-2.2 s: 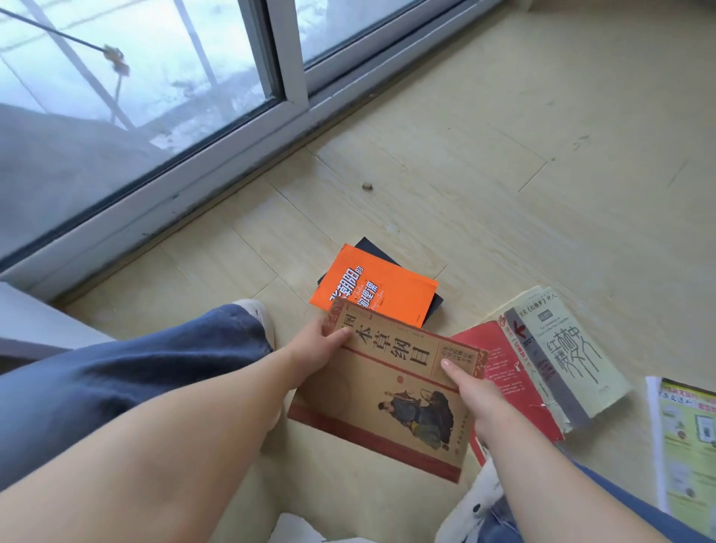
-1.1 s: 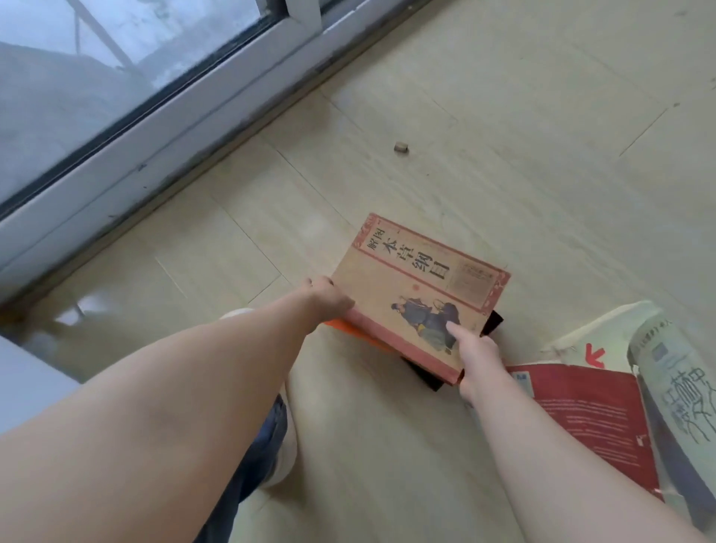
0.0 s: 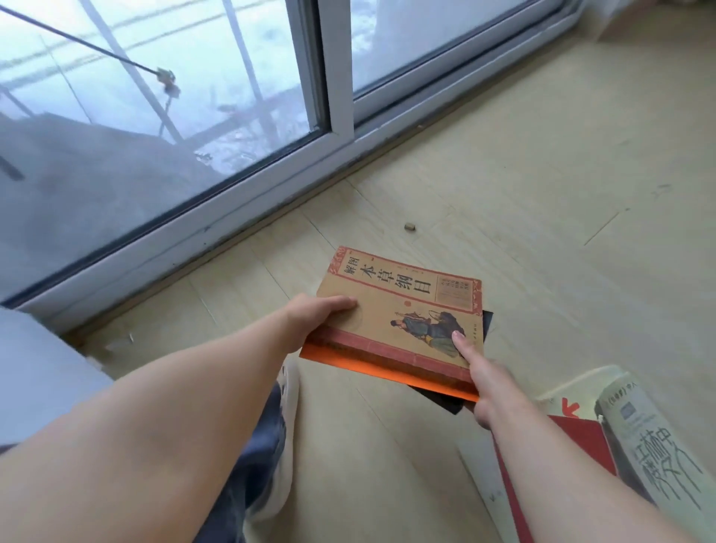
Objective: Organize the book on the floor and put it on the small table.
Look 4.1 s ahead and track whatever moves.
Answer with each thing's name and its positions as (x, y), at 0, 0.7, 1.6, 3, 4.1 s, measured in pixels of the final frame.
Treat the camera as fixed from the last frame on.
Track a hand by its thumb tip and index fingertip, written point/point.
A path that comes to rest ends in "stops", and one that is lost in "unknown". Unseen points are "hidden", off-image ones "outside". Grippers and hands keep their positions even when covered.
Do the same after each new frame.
right hand: (446, 330)/(449, 352) (288, 373)/(357, 350) unknown

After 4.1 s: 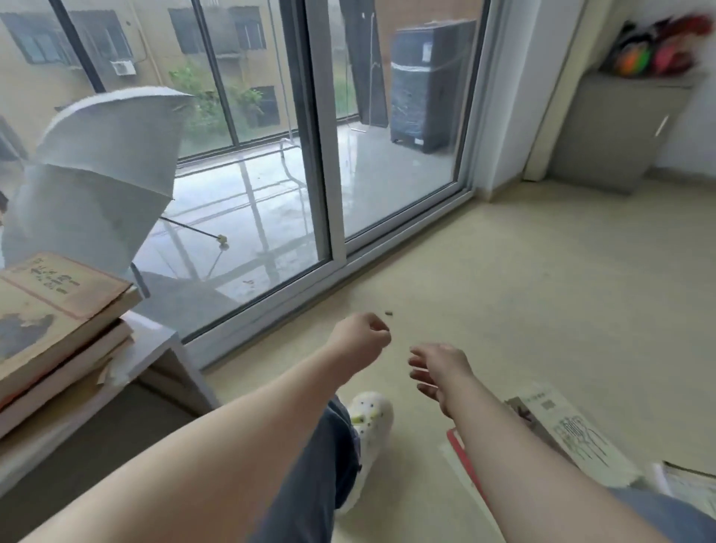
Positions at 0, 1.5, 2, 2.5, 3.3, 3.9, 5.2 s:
thick cream book with grey stripe and red back: (548, 448) (554, 449) (548, 445) (578, 358) (565, 405) (568, 405) (585, 472)
yellow-green magazine: (688, 487) (688, 487) (688, 487) (688, 487) (688, 487) (688, 487) outside
left hand: (383, 333)/(391, 333) (526, 422)/(520, 414) (513, 419)/(499, 419) (516, 343)/(506, 345) (543, 399)/(545, 395) (541, 411)/(547, 399) (564, 457)/(548, 446)
right hand: (409, 347)/(411, 350) (577, 467)/(579, 493) (585, 468)/(595, 485) (605, 396)/(611, 404) (575, 436)/(615, 451) (567, 419)/(579, 410) outside

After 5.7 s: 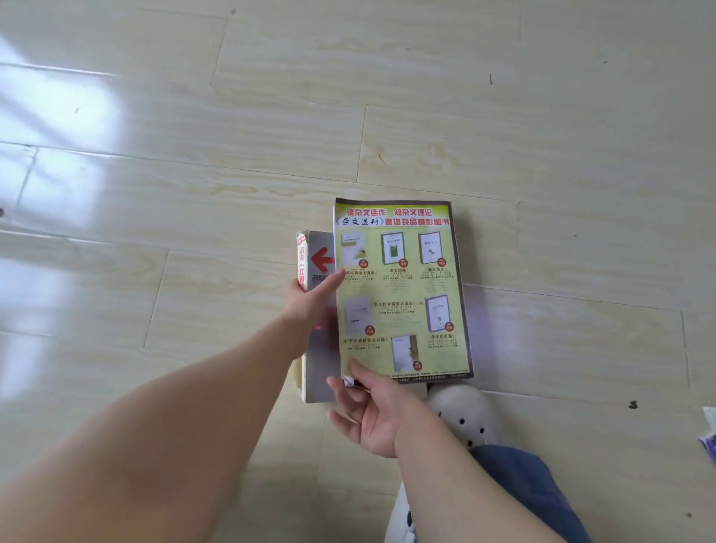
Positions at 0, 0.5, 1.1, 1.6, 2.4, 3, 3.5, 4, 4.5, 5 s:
thick cream book with grey stripe and red back: (321, 319) (314, 339) (301, 381) (64, 455) hidden hidden hidden hidden hidden hidden
yellow-green magazine: (401, 291) (375, 292) (288, 276) outside hidden hidden hidden hidden hidden hidden
left hand: (344, 272)/(324, 282) (347, 299)/(319, 293) (275, 283)/(272, 275) outside unknown
right hand: (341, 359)/(344, 378) (424, 332)/(435, 329) (345, 295)/(365, 301) (29, 315)/(91, 291) unknown

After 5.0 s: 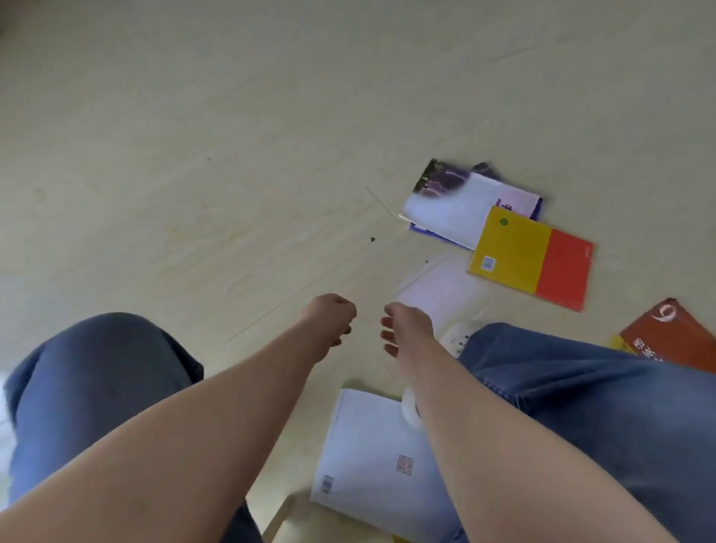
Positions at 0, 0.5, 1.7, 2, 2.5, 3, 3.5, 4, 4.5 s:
white-blue physics textbook with satellite: (380, 461) (380, 461) (395, 459) (400, 396) (463, 236) (493, 201) (513, 252) (509, 263) (524, 278)
yellow and red book: (531, 257) (531, 257) (531, 257) (531, 257) (531, 257) (542, 263) (576, 300) (580, 292) (610, 267)
pink textbook with lightning cover: (464, 205) (464, 205) (464, 205) (464, 205) (464, 205) (464, 205) (464, 205) (464, 208) (483, 219)
second pink textbook with lightning cover: (486, 171) (486, 171) (486, 171) (486, 171) (486, 171) (486, 171) (486, 171) (486, 171) (494, 189)
dark blue book: (431, 234) (431, 234) (431, 234) (431, 234) hidden hidden hidden hidden (463, 185)
left hand: (350, 313)/(357, 310) (393, 354)/(400, 356) (393, 390)/(390, 385) (403, 337)/(400, 334) (475, 222)/(456, 213) (479, 191)/(495, 181) (468, 209)/(472, 207) (443, 209)/(421, 199) (454, 223)/(431, 209)
right hand: (386, 312)/(387, 317) (435, 370)/(437, 374) (443, 400)/(440, 394) (443, 363)/(441, 368) (487, 244)/(481, 251) (535, 230)/(531, 252) (538, 270)/(533, 272) (527, 278)/(524, 287) (534, 290)/(529, 299)

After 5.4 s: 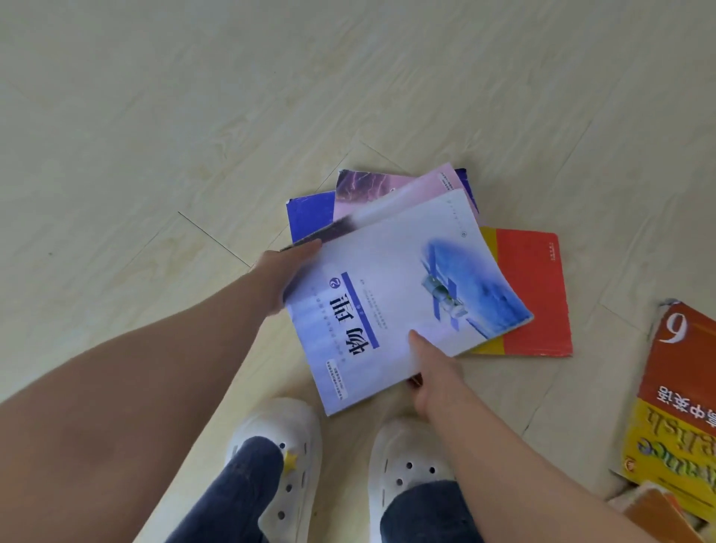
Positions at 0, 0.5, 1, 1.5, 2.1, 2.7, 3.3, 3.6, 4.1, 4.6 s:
white-blue physics textbook with satellite: (403, 300) (428, 301) (419, 319) (414, 322) (336, 313) hidden hidden hidden hidden hidden
yellow and red book: (520, 289) (542, 272) (532, 281) (527, 287) (483, 249) hidden hidden hidden hidden hidden
pink textbook with lightning cover: (386, 210) (387, 220) (364, 254) (359, 256) (192, 286) hidden hidden hidden hidden hidden
second pink textbook with lightning cover: (369, 188) (378, 192) (359, 224) (358, 223) (219, 254) hidden hidden hidden hidden hidden
dark blue book: (312, 215) (329, 227) (315, 265) (311, 261) (181, 294) hidden hidden hidden hidden hidden
left hand: (325, 236)/(306, 257) (350, 289)/(347, 284) (343, 320)/(347, 327) (333, 301)/(335, 308) (225, 327)/(215, 327) unknown
right hand: (398, 332)/(405, 334) (434, 331)/(411, 331) (440, 364)/(403, 347) (433, 363)/(398, 346) (379, 331)/(361, 340) unknown

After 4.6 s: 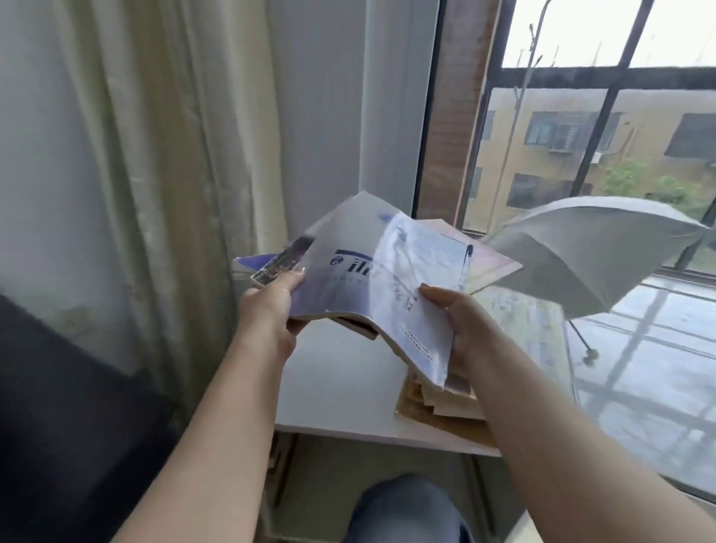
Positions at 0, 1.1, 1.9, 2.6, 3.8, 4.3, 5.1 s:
white-blue physics textbook with satellite: (378, 280) (330, 348) (322, 327) (317, 341) (320, 326) stops
yellow and red book: (481, 257) (381, 291) (413, 303) (379, 297) (377, 293) (377, 293) hidden
pink textbook with lightning cover: (289, 257) (272, 402) (299, 389) (300, 401) (299, 410) stops
second pink textbook with lightning cover: hidden hidden hidden (271, 310) (262, 329) (250, 333) (224, 343)
dark blue book: (255, 262) (307, 431) (251, 404) (318, 419) (258, 404) (258, 404) hidden
left hand: (308, 268)/(300, 268) (277, 332)/(262, 336) (266, 325)/(273, 316) (287, 351)/(288, 356) (249, 323)/(264, 318) (173, 311)/(185, 303) outside
right hand: (409, 291)/(398, 300) (396, 354)/(393, 350) (365, 349)/(373, 340) (343, 351)/(365, 348) (283, 307)/(280, 308) (199, 316)/(192, 318) outside

